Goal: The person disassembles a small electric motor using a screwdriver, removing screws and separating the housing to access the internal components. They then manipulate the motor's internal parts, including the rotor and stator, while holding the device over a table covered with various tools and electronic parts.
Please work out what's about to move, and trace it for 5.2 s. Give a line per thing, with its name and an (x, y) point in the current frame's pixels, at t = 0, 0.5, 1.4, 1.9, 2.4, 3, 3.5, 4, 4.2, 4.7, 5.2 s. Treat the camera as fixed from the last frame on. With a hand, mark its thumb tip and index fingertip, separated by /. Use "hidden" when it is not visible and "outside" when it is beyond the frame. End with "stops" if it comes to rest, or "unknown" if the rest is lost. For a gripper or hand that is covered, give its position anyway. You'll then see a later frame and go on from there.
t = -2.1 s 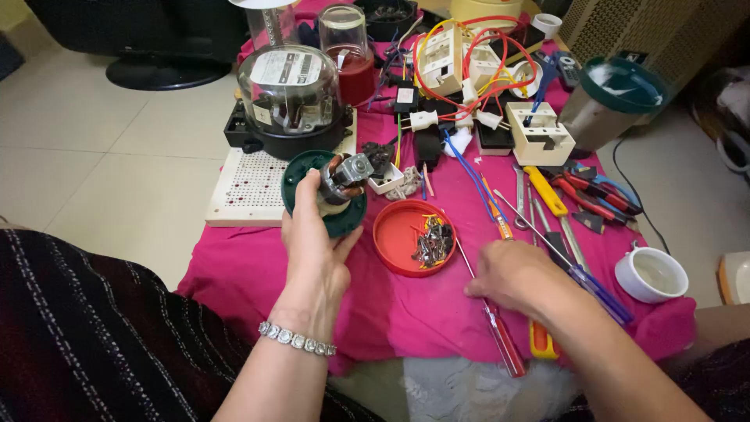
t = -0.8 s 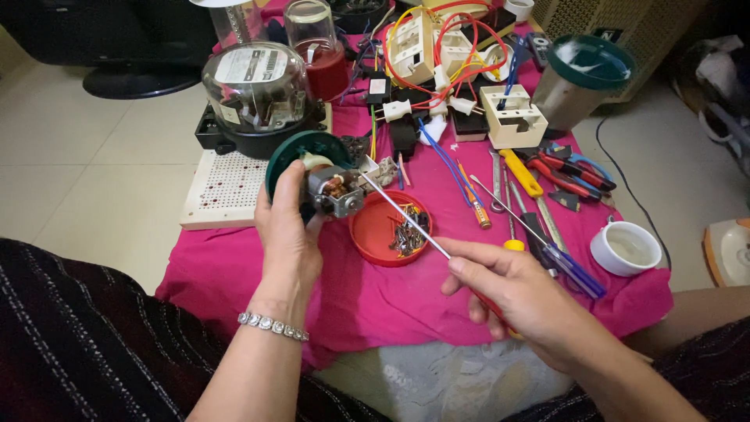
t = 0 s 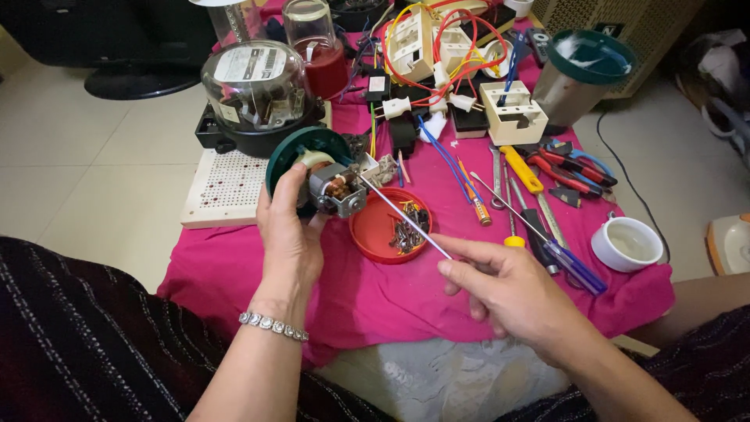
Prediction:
electric motor on round green base: (316, 179) (311, 167) (322, 176) (318, 174) (323, 176) (320, 177) (323, 179) (335, 178) (333, 180) stops
long red-handled screwdriver: (449, 258) (446, 265) (446, 274) (451, 259) (445, 252) (444, 250) (447, 268) (464, 269) stops
left hand: (295, 171)/(298, 156) (297, 161)/(293, 142) (311, 171)/(307, 157) (306, 165)/(307, 155) (314, 169)/(311, 155) (313, 170)/(312, 156) (316, 172)/(316, 160) (333, 176)/(314, 154) (339, 181)/(316, 156) (322, 176)/(317, 165) (327, 176)/(316, 171)
right hand: (446, 268)/(435, 245) (454, 255)/(415, 235) (449, 269)/(406, 248) (447, 279)/(435, 239) (458, 280)/(434, 222) (461, 282)/(435, 232) (452, 294)/(429, 242) (465, 274)/(431, 242) (463, 275)/(431, 247) (464, 282)/(433, 247) (467, 271)/(454, 263)

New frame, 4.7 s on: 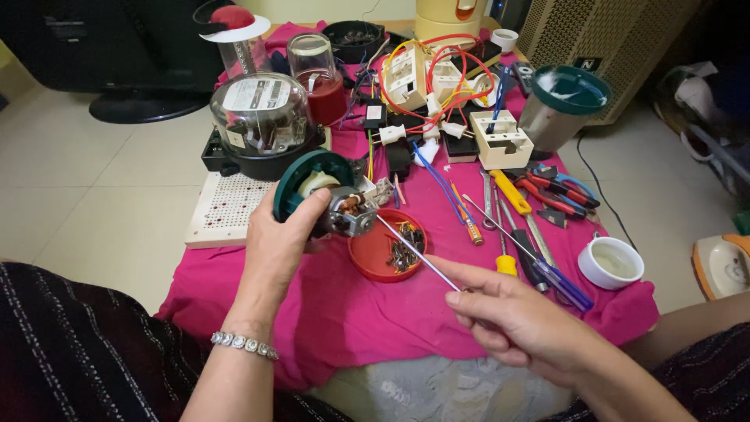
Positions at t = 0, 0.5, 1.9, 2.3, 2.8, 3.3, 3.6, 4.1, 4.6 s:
long red-handled screwdriver: (456, 290) (458, 285) (462, 266) (458, 275) (462, 277) (473, 261) (470, 266) (472, 255) (472, 267)
right hand: (455, 299)/(426, 266) (458, 289)/(446, 281) (462, 284)/(455, 253) (467, 279)/(450, 279) (468, 284)/(453, 267) (488, 285)/(474, 256) (483, 276)/(464, 263) (479, 275)/(466, 254) (483, 264)/(459, 271)

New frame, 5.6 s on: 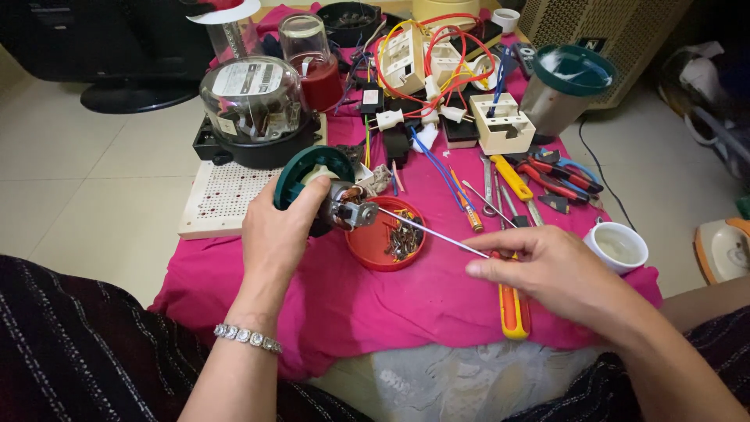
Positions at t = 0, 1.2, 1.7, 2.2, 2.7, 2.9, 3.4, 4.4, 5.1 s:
long red-handled screwdriver: (478, 252) (477, 254) (475, 257) (479, 259) (477, 257) (472, 258) (471, 254) (475, 254) (464, 268)
left hand: (322, 182)/(313, 180) (317, 180)/(313, 181) (322, 181)/(311, 182) (322, 179)/(313, 182) (338, 176)/(315, 186) (338, 178)/(310, 180) (335, 178)/(312, 183) (339, 176)/(315, 179) (341, 180)/(314, 177)
right hand: (476, 272)/(466, 255) (479, 277)/(466, 254) (488, 254)/(471, 275) (481, 280)/(471, 256) (481, 279)/(464, 252) (484, 273)/(468, 260) (484, 269)/(467, 258) (484, 274)/(468, 256) (455, 260)/(443, 274)

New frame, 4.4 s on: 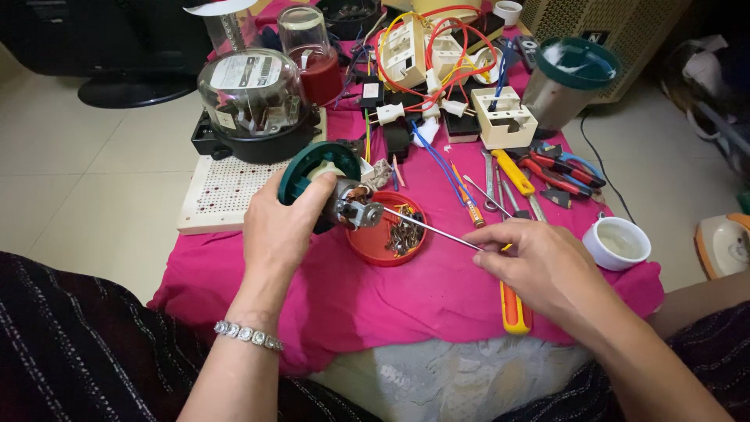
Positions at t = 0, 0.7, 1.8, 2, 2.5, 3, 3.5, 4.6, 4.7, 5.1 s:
electric motor on round green base: (330, 190) (332, 192) (329, 192) (329, 186) (333, 184) (309, 163) (298, 156) (353, 155) (352, 152) (386, 164)
long red-handled screwdriver: (478, 249) (467, 263) (459, 243) (457, 236) (434, 222) (456, 209) (448, 200) (436, 194) (433, 195) (444, 191)
left hand: (341, 169)/(316, 173) (343, 174)/(315, 171) (342, 172)/(316, 177) (344, 171)/(312, 172) (342, 170)/(317, 170) (295, 139)/(300, 169) (255, 136)/(296, 163) (328, 149)/(354, 148) (330, 147)/(354, 140) (329, 127)/(378, 136)
right hand: (487, 268)/(470, 250) (457, 254)/(445, 268) (445, 243)/(439, 253) (437, 242)/(436, 241) (418, 220)/(414, 231) (453, 209)/(441, 200) (444, 196)/(432, 186) (408, 157)/(393, 166) (401, 159)/(392, 169) (419, 160)/(408, 159)

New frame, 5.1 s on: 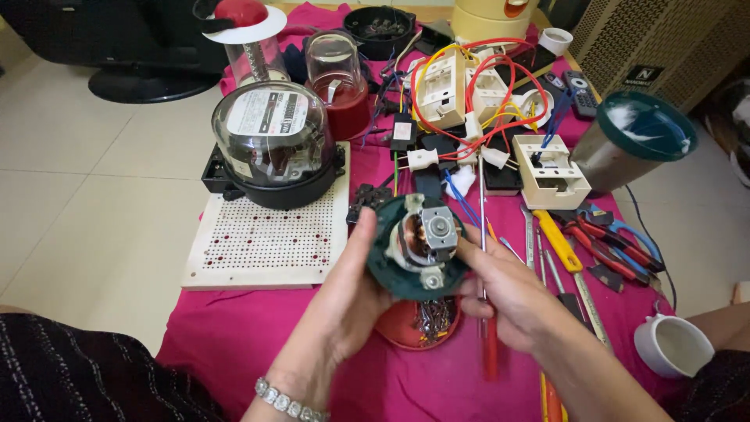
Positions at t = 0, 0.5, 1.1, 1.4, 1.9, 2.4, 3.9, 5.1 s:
electric motor on round green base: (422, 244) (405, 275) (405, 269) (400, 257) (374, 240) (346, 234) (328, 232) (307, 221)
long red-handled screwdriver: (485, 275) (476, 280) (477, 289) (489, 278) (514, 244) (506, 231) (470, 271) (470, 298)
round red dish of screws: (418, 314) (418, 314) (418, 314) (418, 314) (418, 314) (418, 314) (412, 285) (408, 290)
left hand: (364, 214)/(415, 212) (380, 223)/(408, 241) (367, 226)/(386, 241) (369, 227)/(401, 232) (338, 218)/(371, 219) (312, 199)/(330, 212) (315, 201)/(306, 210) (284, 215)/(280, 194)
right hand: (459, 240)/(444, 230) (444, 252)/(423, 255) (447, 245)/(429, 256) (455, 242)/(427, 235) (502, 217)/(478, 217) (488, 236)/(482, 218) (450, 278)/(447, 269) (472, 311)/(448, 284)

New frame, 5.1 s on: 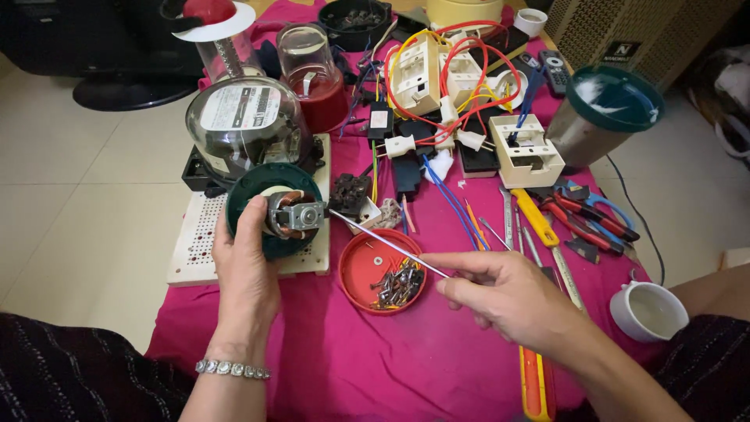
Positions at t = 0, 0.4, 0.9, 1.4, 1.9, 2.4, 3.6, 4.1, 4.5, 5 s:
electric motor on round green base: (281, 211) (284, 213) (293, 214) (297, 215) (304, 224) (307, 225) (316, 223) (319, 222) (330, 222) (325, 222)
long red-handled screwdriver: (443, 275) (442, 278) (440, 292) (445, 297) (459, 282) (470, 278) (472, 281) (483, 269) (489, 275) (487, 274)
left hand: (255, 205)/(253, 186) (262, 206)/(261, 187) (283, 210)/(269, 183) (288, 212)/(273, 184) (299, 216)/(286, 189) (299, 216)/(291, 192) (315, 219)/(298, 190) (319, 219)/(299, 192) (333, 224)/(310, 194) (324, 222)/(306, 193)
right hand: (445, 287)/(423, 264) (441, 287)/(418, 268) (437, 301)/(412, 274) (454, 302)/(421, 288) (468, 302)/(436, 264) (485, 302)/(456, 265) (471, 299)/(452, 269) (492, 288)/(454, 255) (491, 293)/(465, 269) (489, 296)/(462, 268)

